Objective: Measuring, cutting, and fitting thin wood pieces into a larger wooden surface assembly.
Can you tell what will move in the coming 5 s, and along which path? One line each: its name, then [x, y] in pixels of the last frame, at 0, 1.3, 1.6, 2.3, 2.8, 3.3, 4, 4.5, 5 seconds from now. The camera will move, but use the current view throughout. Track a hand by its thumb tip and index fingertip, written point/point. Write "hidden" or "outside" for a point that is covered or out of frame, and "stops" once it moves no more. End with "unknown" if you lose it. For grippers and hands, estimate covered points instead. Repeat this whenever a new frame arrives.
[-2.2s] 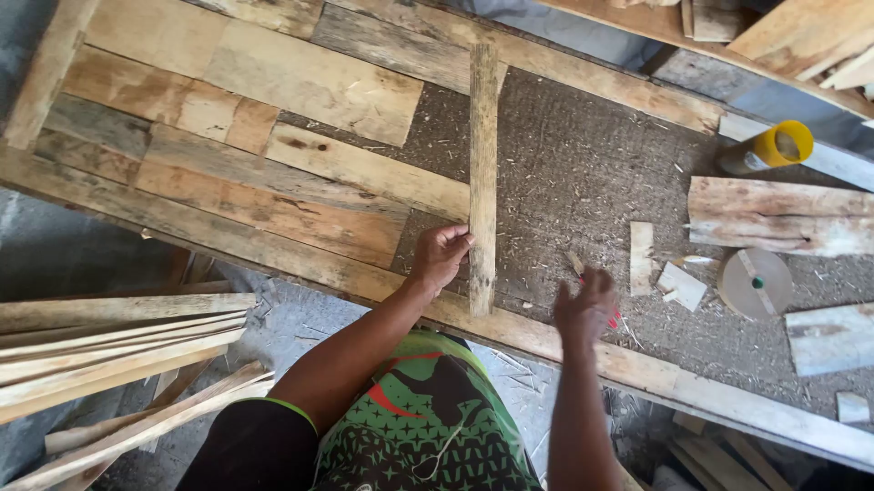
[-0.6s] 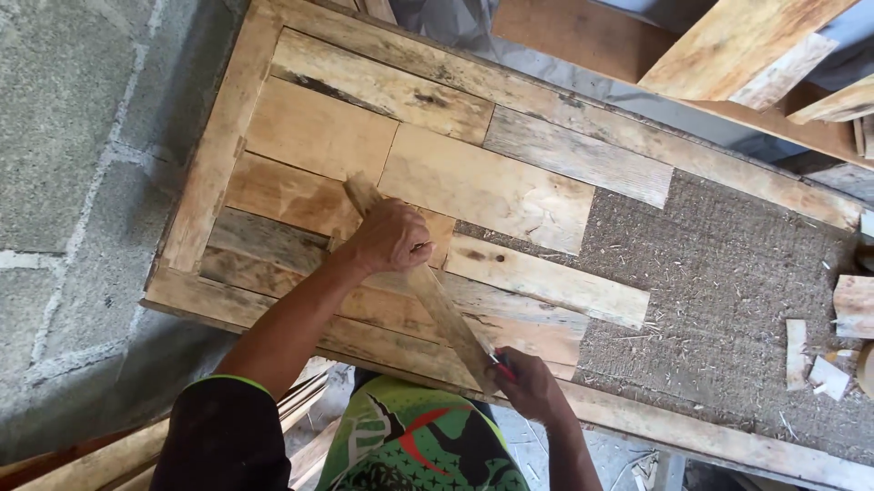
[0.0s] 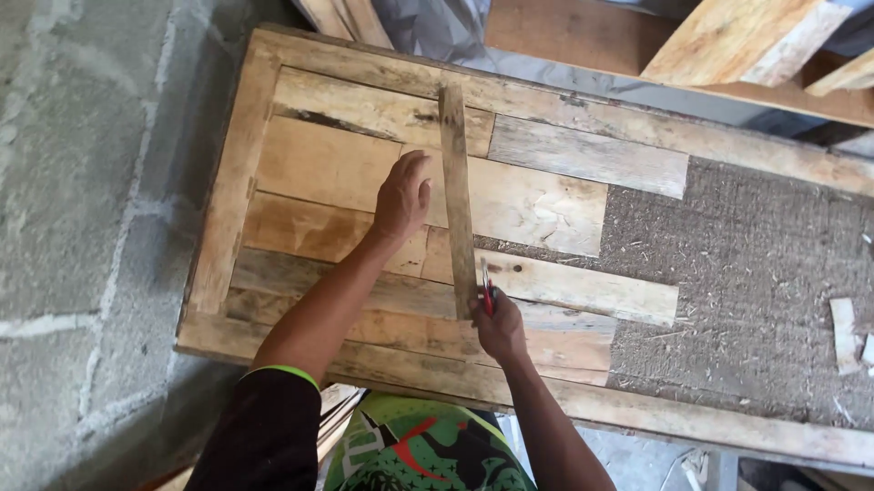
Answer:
long narrow wooden strip: [457, 202] [463, 165] [468, 165] [467, 148] [466, 150] [469, 150] [467, 149] [465, 149] [461, 145]
red utility knife: [488, 299] [442, 258] [439, 258] [444, 231] [442, 226] [444, 226] [444, 224] [477, 189] [469, 146]
left hand: [429, 182]/[427, 157] [454, 174]/[463, 146] [455, 175]/[467, 146] [457, 180]/[469, 147] [455, 180]/[469, 149] [456, 178]/[471, 149] [460, 185]/[467, 145] [454, 174]/[461, 145] [443, 163]/[464, 139]
right hand: [473, 300]/[476, 294] [436, 270]/[468, 240] [436, 269]/[469, 241] [441, 244]/[473, 217] [440, 238]/[471, 212] [439, 237]/[471, 210] [437, 237]/[470, 210] [480, 209]/[488, 198] [476, 161]/[479, 146]

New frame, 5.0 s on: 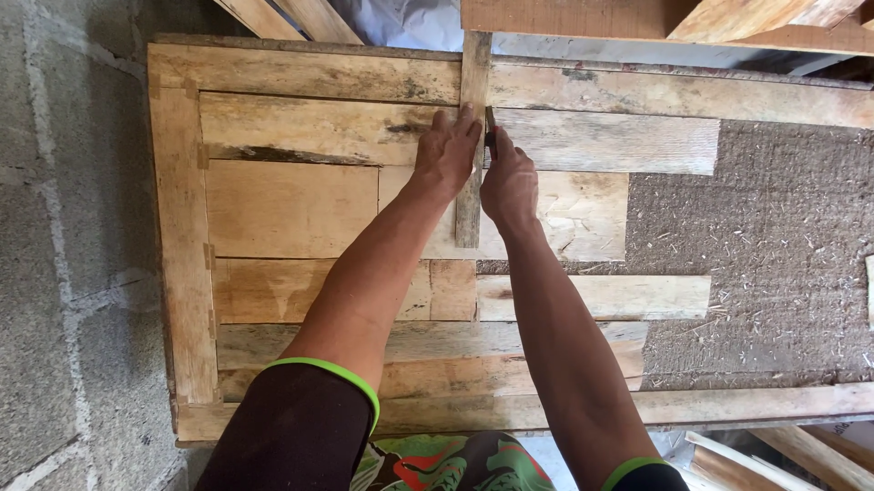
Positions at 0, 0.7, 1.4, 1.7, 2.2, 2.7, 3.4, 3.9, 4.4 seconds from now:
red utility knife: [492, 145] [488, 151] [489, 160] [488, 165] [488, 179] [483, 191] [501, 158] [491, 140] [490, 143]
right hand: [498, 155]/[498, 132] [488, 153]/[487, 140] [493, 164]/[490, 147] [492, 173]/[488, 151] [494, 185]/[490, 168] [488, 204]/[486, 179] [505, 166]/[505, 143] [499, 153]/[497, 123] [495, 149]/[492, 126]

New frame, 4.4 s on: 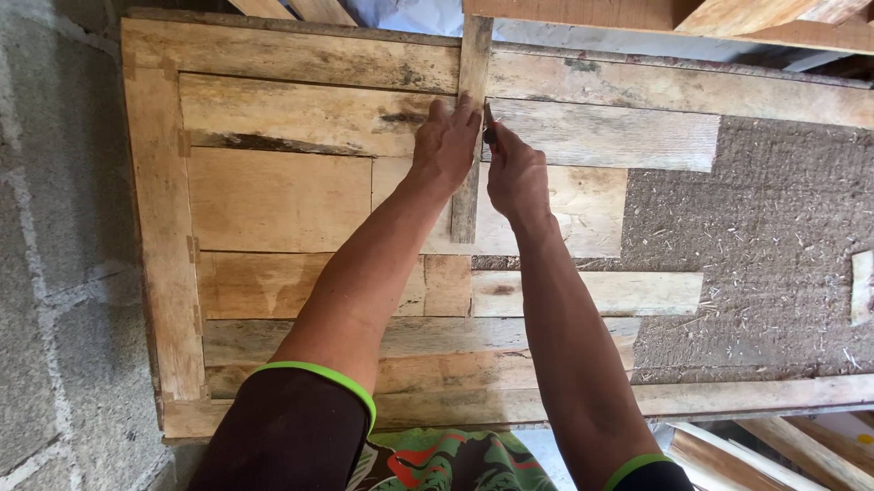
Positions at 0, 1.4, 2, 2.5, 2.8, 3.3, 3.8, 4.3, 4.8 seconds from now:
long narrow wooden strip: [470, 119] [471, 117] [472, 115] [472, 117] [471, 117] [471, 115] [475, 115] [484, 125] [494, 109]
red utility knife: [492, 139] [486, 190] [486, 191] [504, 148] [495, 132] [492, 131] [494, 164] [520, 285] [516, 342]
left hand: [455, 137]/[473, 111] [447, 144]/[472, 102] [453, 139]/[476, 102] [456, 137]/[475, 105] [457, 136]/[473, 109] [459, 139]/[472, 110] [447, 136]/[479, 101] [476, 178]/[486, 110] [493, 150]/[465, 77]
right hand: [496, 145]/[494, 121] [494, 201]/[489, 175] [494, 207]/[488, 179] [508, 157]/[508, 131] [502, 142]/[499, 116] [497, 139]/[496, 116] [501, 176]/[499, 149] [517, 304]/[522, 291] [511, 359]/[531, 343]

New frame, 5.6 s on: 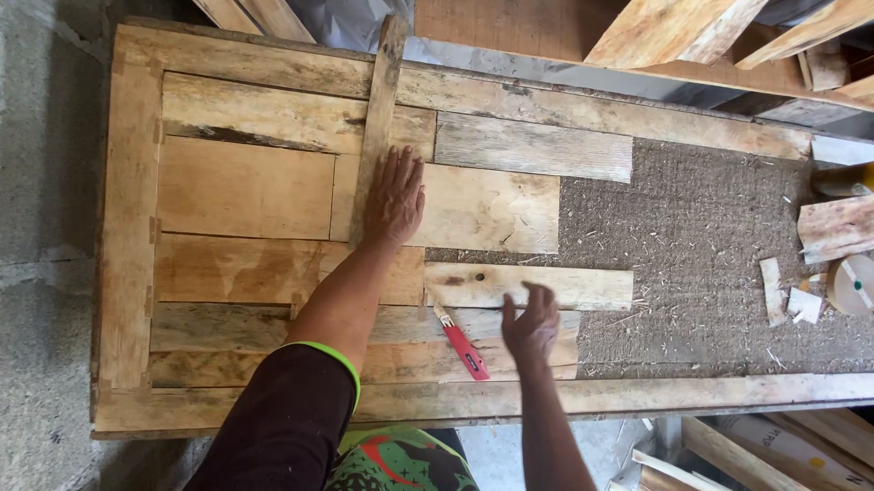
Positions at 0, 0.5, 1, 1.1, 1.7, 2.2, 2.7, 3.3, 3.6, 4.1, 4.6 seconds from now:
red utility knife: [463, 348] [463, 348] [463, 348] [463, 348] [463, 348] [463, 348] [463, 348] [473, 339] [466, 268] [433, 192] [432, 192]
grey weathered veneer piece: [535, 147] [535, 147] [542, 151] [567, 160] [586, 167] stops
right hand: [507, 297]/[526, 284] [578, 171]/[626, 146] [639, 162]/[642, 161] [662, 184]/[668, 177] [451, 151]/[423, 145] [455, 145]/[441, 117] [443, 310]/[458, 285] [461, 340]/[468, 322] [468, 254]/[466, 242] [433, 194]/[435, 181] [430, 192]/[431, 182]

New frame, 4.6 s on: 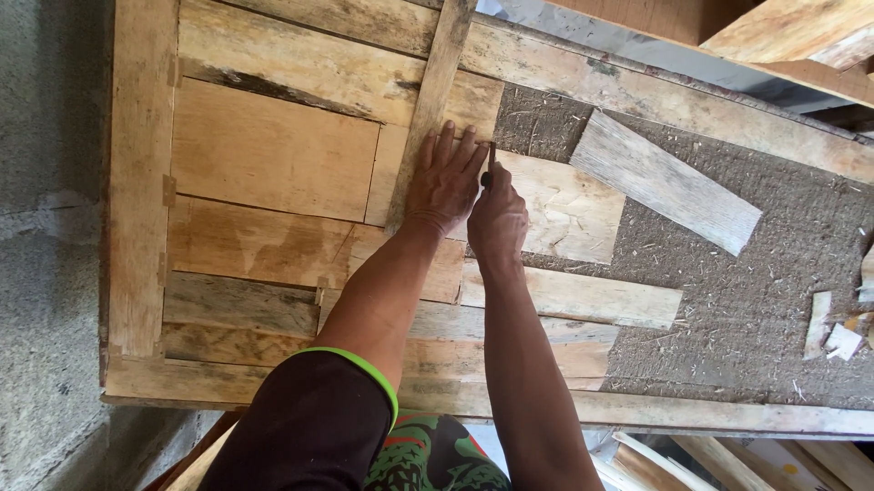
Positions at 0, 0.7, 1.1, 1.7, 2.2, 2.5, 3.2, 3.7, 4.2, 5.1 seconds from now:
red utility knife: [490, 183] [498, 178] [501, 178] [502, 182] [509, 312] [520, 308] stops
grey weathered veneer piece: [665, 181] [665, 181] [665, 181] [665, 181] [665, 181] [665, 181] [675, 195] [642, 145] [626, 143] [623, 140]
right hand: [488, 181]/[492, 169] [502, 182]/[492, 169] [502, 182]/[497, 165] [503, 187]/[502, 173] [516, 316]/[515, 306] [579, 253]/[591, 233] [652, 235]/[678, 158] [609, 186]/[623, 101] [600, 184]/[605, 105] [598, 181]/[603, 103]

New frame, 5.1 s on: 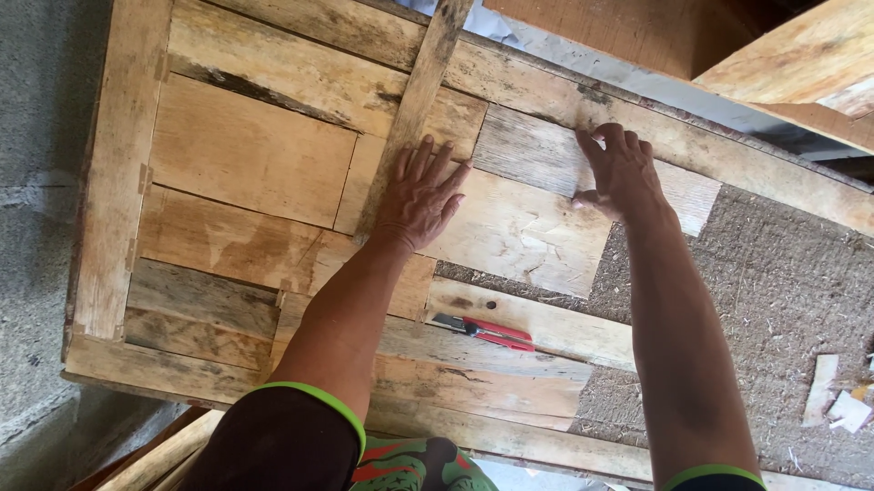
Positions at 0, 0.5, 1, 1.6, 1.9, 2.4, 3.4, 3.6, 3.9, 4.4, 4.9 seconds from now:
left hand: [462, 195]/[470, 157] [463, 195]/[470, 157] [463, 194]/[469, 156] [463, 193]/[470, 157] [462, 192]/[471, 156] [464, 193]/[473, 157] [461, 193]/[469, 158] [463, 194]/[463, 149] [464, 192]/[460, 142] [455, 172]/[442, 127] [400, 213]/[372, 176]
right hand: [573, 209]/[578, 133] [581, 202]/[601, 141] [579, 200]/[596, 148] [578, 200]/[596, 156] [595, 200]/[641, 170] [611, 202]/[678, 185] [619, 203]/[682, 193] [618, 200]/[683, 191] [629, 211]/[696, 199] [484, 350]/[494, 321] [495, 341]/[498, 333]

